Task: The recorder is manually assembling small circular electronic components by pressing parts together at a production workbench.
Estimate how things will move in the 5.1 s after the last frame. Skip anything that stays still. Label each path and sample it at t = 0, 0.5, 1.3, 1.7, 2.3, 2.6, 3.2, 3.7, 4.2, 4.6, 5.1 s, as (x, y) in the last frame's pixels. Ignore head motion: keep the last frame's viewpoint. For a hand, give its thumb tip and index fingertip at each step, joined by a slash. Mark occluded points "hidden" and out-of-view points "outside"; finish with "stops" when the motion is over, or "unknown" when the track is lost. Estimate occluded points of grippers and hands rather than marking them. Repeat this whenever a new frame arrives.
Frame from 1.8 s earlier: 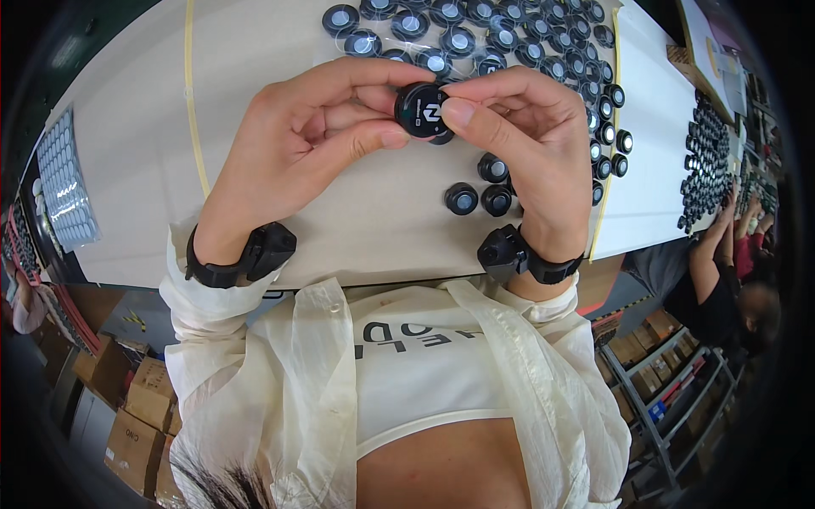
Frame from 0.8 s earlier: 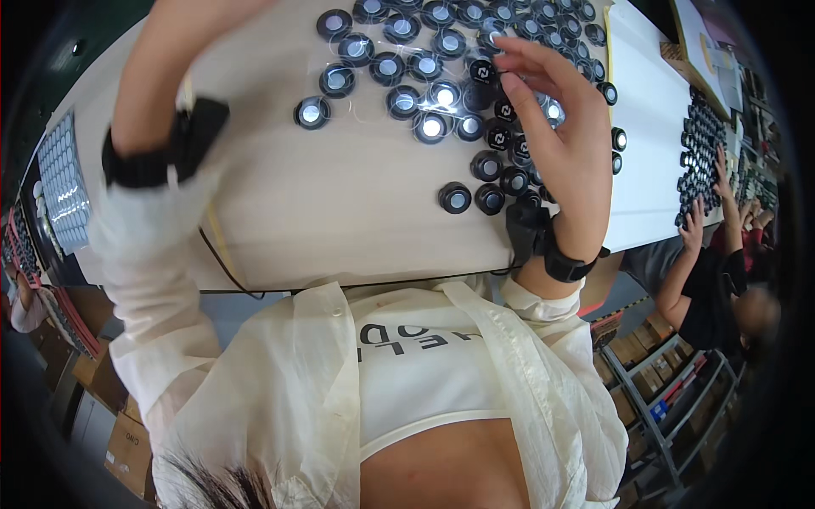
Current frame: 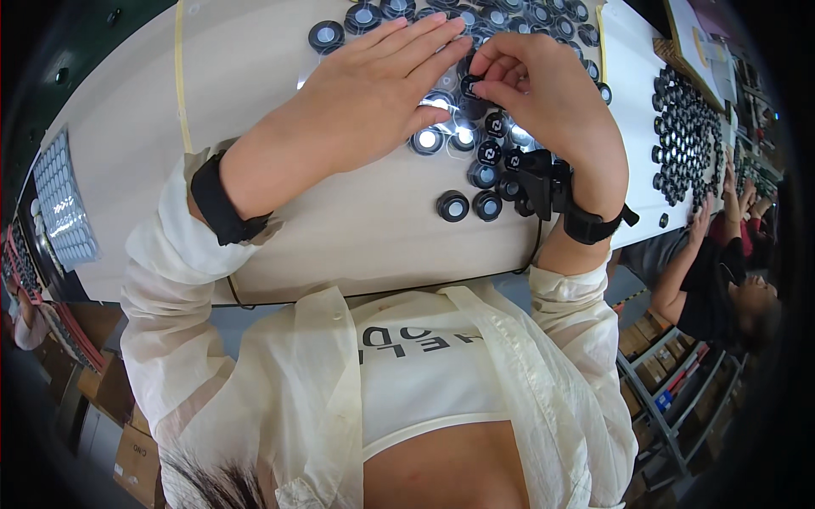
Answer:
round black housing: hidden hidden (257, 124) (384, 124) (398, 122) (398, 122) (371, 64) hidden hidden hidden hidden
round black logo sticker: (472, 87) (462, 102) (426, 113) (418, 139) (407, 123) (405, 123) (376, 64) hidden hidden hidden hidden
clear plastic sticker sheet: (446, 108) (446, 108) (446, 108) (446, 108) (446, 108) (446, 108) (446, 108) (446, 108) (404, 58) (265, 65) (235, 64)
pile of round black housings: (471, 64) (471, 64) (471, 64) (471, 64) (471, 64) (471, 64) (471, 64) (471, 64) (495, 77) (440, 68) (418, 81)
left hand: (438, 111)/(468, 44) (429, 111)/(463, 46) (272, 151)/(259, 110) (369, 167)/(367, 90) (368, 147)/(395, 86) (372, 144)/(391, 85) (349, 71)/(366, 22) outside outside (106, 72)/(129, 43) (79, 109)/(91, 78)
right hand: (481, 87)/(481, 71) (487, 110)/(497, 101) (435, 119)/(442, 105) (431, 139)/(440, 109) (427, 126)/(431, 103) (422, 125)/(427, 106) (414, 128)/(404, 80) (573, 147)/(611, 128) (512, 156)/(574, 100) (394, 156)/(482, 69) (450, 257)/(496, 164)

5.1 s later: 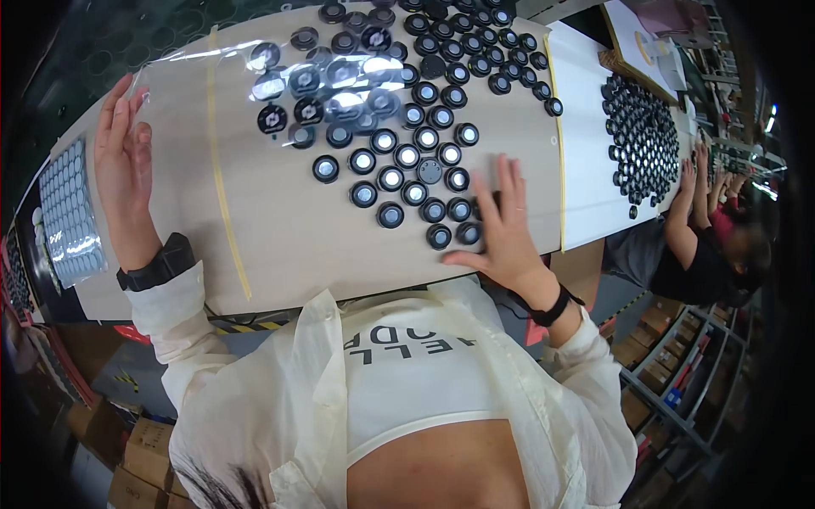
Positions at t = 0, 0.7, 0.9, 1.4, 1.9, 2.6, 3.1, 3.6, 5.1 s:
round black housing: hidden hidden hidden hidden hidden hidden (382, 81) (405, 99) hidden
round black logo sticker: hidden (432, 116) (417, 101) (413, 106) (420, 96) (432, 77) (426, 84) (411, 98) hidden
round black logo sticker: hidden (430, 137) (418, 119) (414, 119) (414, 119) (414, 119) (414, 119) (414, 119) (419, 135)
round black logo sticker: hidden (431, 164) (418, 144) stops
round black logo sticker: hidden (451, 138) (442, 120) (439, 122) (439, 122) (439, 122) (439, 122) hidden hidden
round black logo sticker: hidden (452, 164) (441, 144) stops
clear plastic sticker sheet: (274, 87) (379, 127) (373, 99) (393, 104) (395, 106) (375, 120) stops
pile of round black housings: (414, 108) (369, 87) (374, 64) stops
left hand: (119, 103)/(130, 80) (275, 79)/(294, 69) (271, 83)/(268, 54) (392, 132)/(398, 69) (399, 139)/(397, 68) outside (385, 105)/(398, 65) (389, 127)/(401, 73) outside
right hand: (447, 258)/(478, 171) (394, 282)/(376, 205) (460, 222)/(442, 198) (422, 93)/(420, 84) (437, 107)/(431, 95) (448, 83)/(456, 70) (441, 87)/(443, 71) (430, 103)/(428, 85) (427, 137)/(423, 115)

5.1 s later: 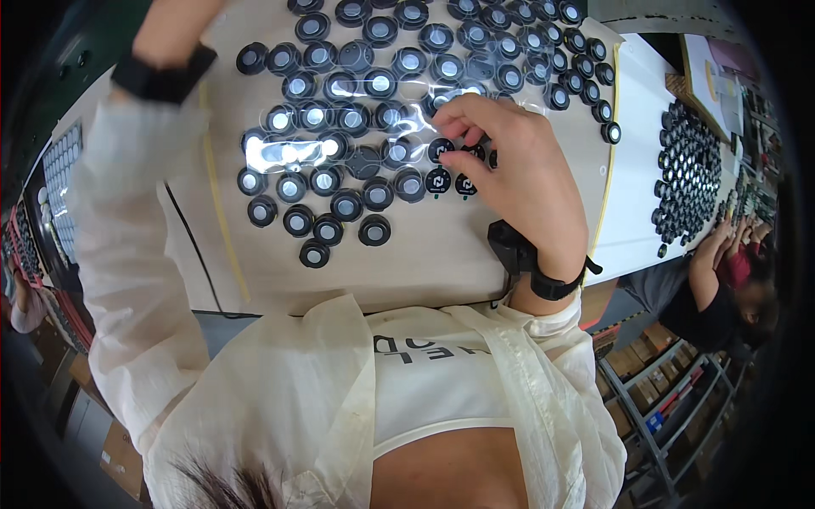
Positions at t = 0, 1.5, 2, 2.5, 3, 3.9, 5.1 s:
round black housing: (374, 230) (388, 237) (390, 139) (399, 142) (398, 130) hidden hidden
round black logo sticker: (441, 151) (458, 154) (417, 145) (407, 146) (404, 132) hidden hidden
left hand: outside (369, 256)/(375, 219) (376, 176)/(380, 95) (381, 174)/(384, 98) (382, 161)/(390, 92) (393, 149)/(437, 88) (322, 279)/(320, 220)
right hand: (451, 151)/(447, 124) (463, 164)/(468, 141) (437, 148)/(440, 121) (432, 150)/(431, 126) (422, 141)/(423, 119) (447, 181)/(442, 160) (451, 180)/(457, 147)

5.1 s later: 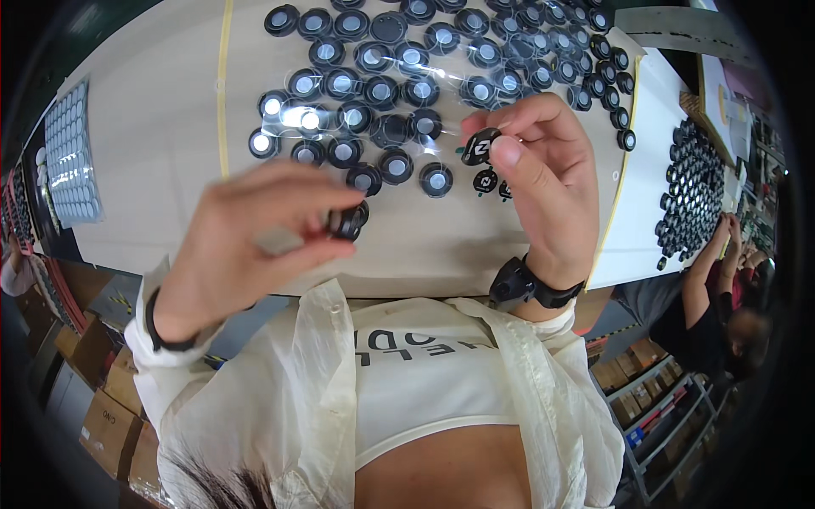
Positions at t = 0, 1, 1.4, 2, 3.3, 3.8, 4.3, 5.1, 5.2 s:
round black housing: (344, 221) (434, 118) (437, 120) (444, 110) hidden hidden hidden hidden hidden
round black housing: (436, 179) (436, 179) (436, 179) (436, 179) (436, 179) (436, 179) (436, 179) (427, 153) (426, 150)
round black logo sticker: (480, 146) (445, 126) (443, 123) (448, 112) hidden hidden hidden hidden hidden
round black logo sticker: hidden hidden hidden hidden hidden (507, 159) (520, 166) (509, 183) (491, 177)
clear plastic sticker sheet: (414, 112) (414, 112) (414, 112) (414, 112) (462, 118) (470, 131) (462, 135) (428, 120) (428, 120)
left hand: (335, 246)/(345, 183) (408, 150)/(419, 76) (405, 152)/(421, 81) (416, 129)/(435, 69) (439, 146)/(491, 94) (441, 141)/(496, 92) (444, 140)/(500, 93) (416, 243)/(404, 218) (408, 238)/(394, 216)
right hand: (489, 154)/(497, 124) (470, 133)/(471, 112) (469, 131)/(464, 108) (459, 118)/(469, 97) (510, 158)/(506, 156) (532, 176)/(535, 159) (514, 167)/(518, 157) (527, 195)/(536, 186) (513, 187)/(521, 174)

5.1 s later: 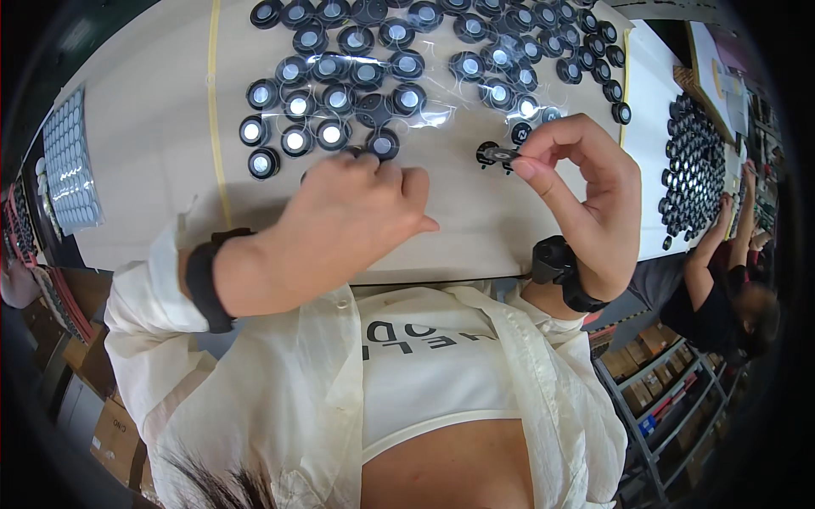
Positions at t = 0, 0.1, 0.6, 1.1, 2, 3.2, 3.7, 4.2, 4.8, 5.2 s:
round black housing: (414, 130) (412, 127) (403, 107) (421, 105) (417, 92) hidden hidden hidden hidden hidden
round black housing: (345, 197) (345, 197) (345, 197) (345, 197) (345, 197) hidden hidden hidden (409, 132) (430, 122)
round black logo sticker: (500, 154) (481, 148) (441, 117) (432, 108) (423, 91) hidden hidden hidden hidden hidden
round black logo sticker: (485, 154) hidden hidden hidden hidden (480, 157) (522, 174) (440, 161) (456, 137) (440, 132)
left hand: (411, 225)/(397, 199) (403, 222)/(387, 198) (388, 144)/(402, 74) (399, 132)/(414, 68) (399, 112)/(416, 55) (429, 152)/(480, 108) (376, 166)/(423, 145) (360, 219)/(333, 196) (396, 170)/(399, 98) (406, 153)/(420, 87)
right hand: (521, 166)/(529, 156) (505, 158)/(513, 144) (456, 129)/(457, 92) (449, 118)/(443, 87) (437, 111)/(436, 72) (494, 153)/(493, 145) (530, 189)/(542, 174) (456, 167)/(463, 153) (472, 140)/(484, 115) (461, 133)/(472, 117)

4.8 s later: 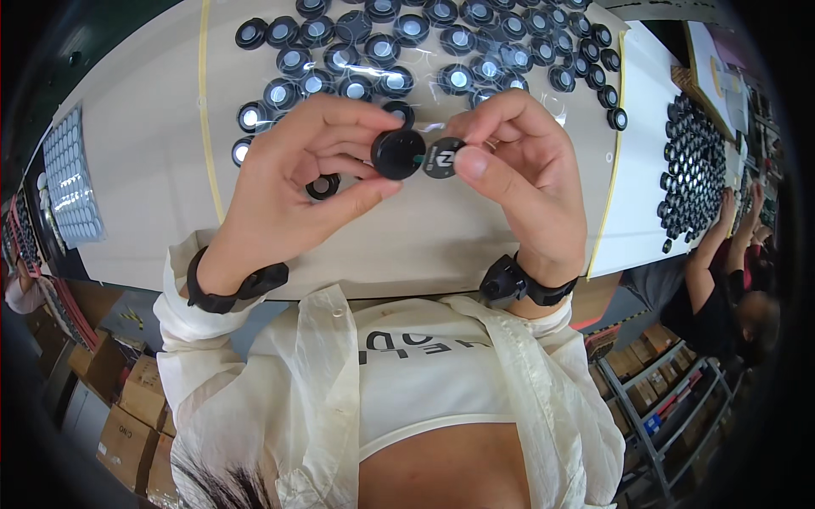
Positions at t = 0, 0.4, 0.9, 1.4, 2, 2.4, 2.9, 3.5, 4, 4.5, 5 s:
round black housing: (397, 153) (416, 143) (416, 146) (416, 135) hidden hidden hidden hidden hidden hidden hidden
round black housing: (255, 181) (255, 181) (255, 181) (255, 181) (255, 181) hidden hidden hidden (259, 181) (404, 115) (428, 114)
round black logo sticker: (443, 158) (428, 153) (423, 146) (421, 135) hidden hidden hidden hidden hidden hidden hidden
round black logo sticker: (517, 149) (517, 149) (517, 149) (517, 149) (517, 149) (517, 149) (512, 158) (543, 196) (426, 163) (428, 135) (434, 120)
clear plastic sticker sheet: (420, 95) (420, 95) (420, 95) (420, 95) (420, 95) (408, 78) (409, 92) (420, 67) stops
left hand: (385, 190)/(387, 119) (394, 173)/(408, 106) (392, 171)/(414, 109) (385, 158)/(411, 101) outside (478, 141)/(526, 104) (474, 140)/(530, 104) (442, 63)/(476, 17) (279, 189)/(248, 155) (379, 146)/(396, 76) (400, 144)/(417, 77)
right hand: (457, 162)/(470, 136) (448, 155)/(459, 138) (441, 149)/(449, 135) (431, 134)/(442, 131) (550, 144)/(557, 116) (522, 147)/(528, 129) (524, 155)/(526, 145) (548, 193)/(563, 180) (456, 175)/(468, 158) (452, 142)/(459, 113) (452, 125)/(456, 104)

